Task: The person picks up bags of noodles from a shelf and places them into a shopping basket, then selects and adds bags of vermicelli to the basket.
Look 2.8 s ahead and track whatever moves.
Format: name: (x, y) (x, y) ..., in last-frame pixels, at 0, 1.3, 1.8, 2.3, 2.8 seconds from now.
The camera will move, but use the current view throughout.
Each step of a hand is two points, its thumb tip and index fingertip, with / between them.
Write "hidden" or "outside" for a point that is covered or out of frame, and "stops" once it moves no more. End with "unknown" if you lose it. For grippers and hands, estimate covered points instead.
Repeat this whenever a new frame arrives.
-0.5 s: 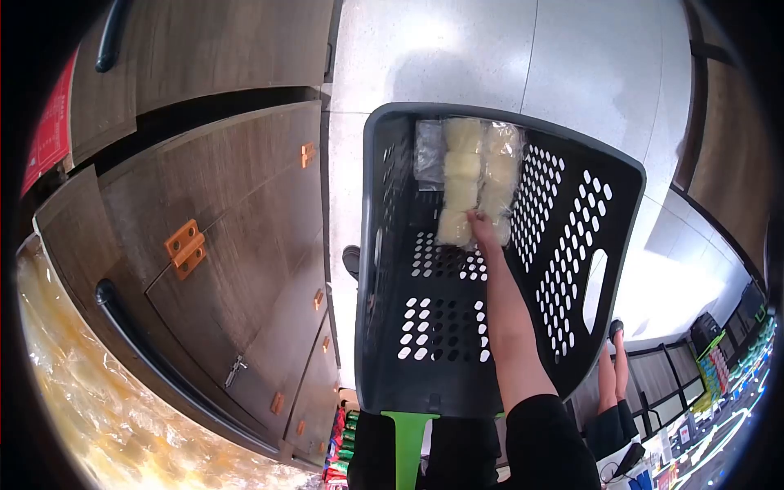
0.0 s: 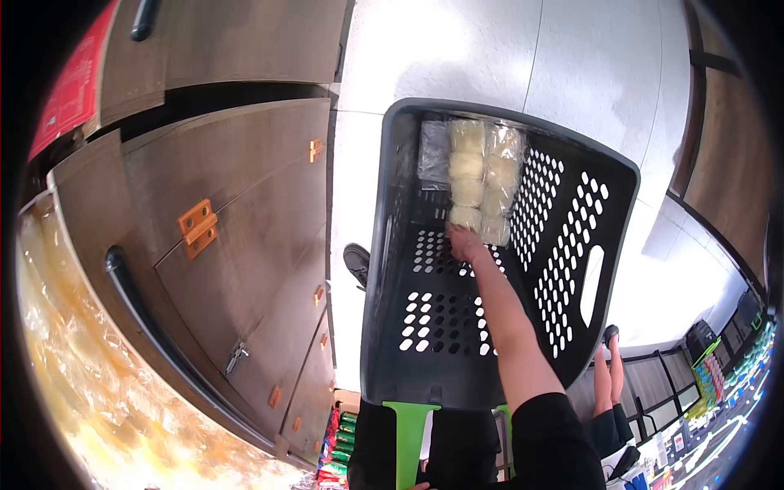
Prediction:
clear bag of white vermicelli bundles: hidden (72, 394) (72, 419) hidden outside
left hand: outside/(438, 485) (68, 406)/(81, 382) unknown
right hand: (451, 244)/(444, 230) (431, 488)/(434, 478) outside unknown

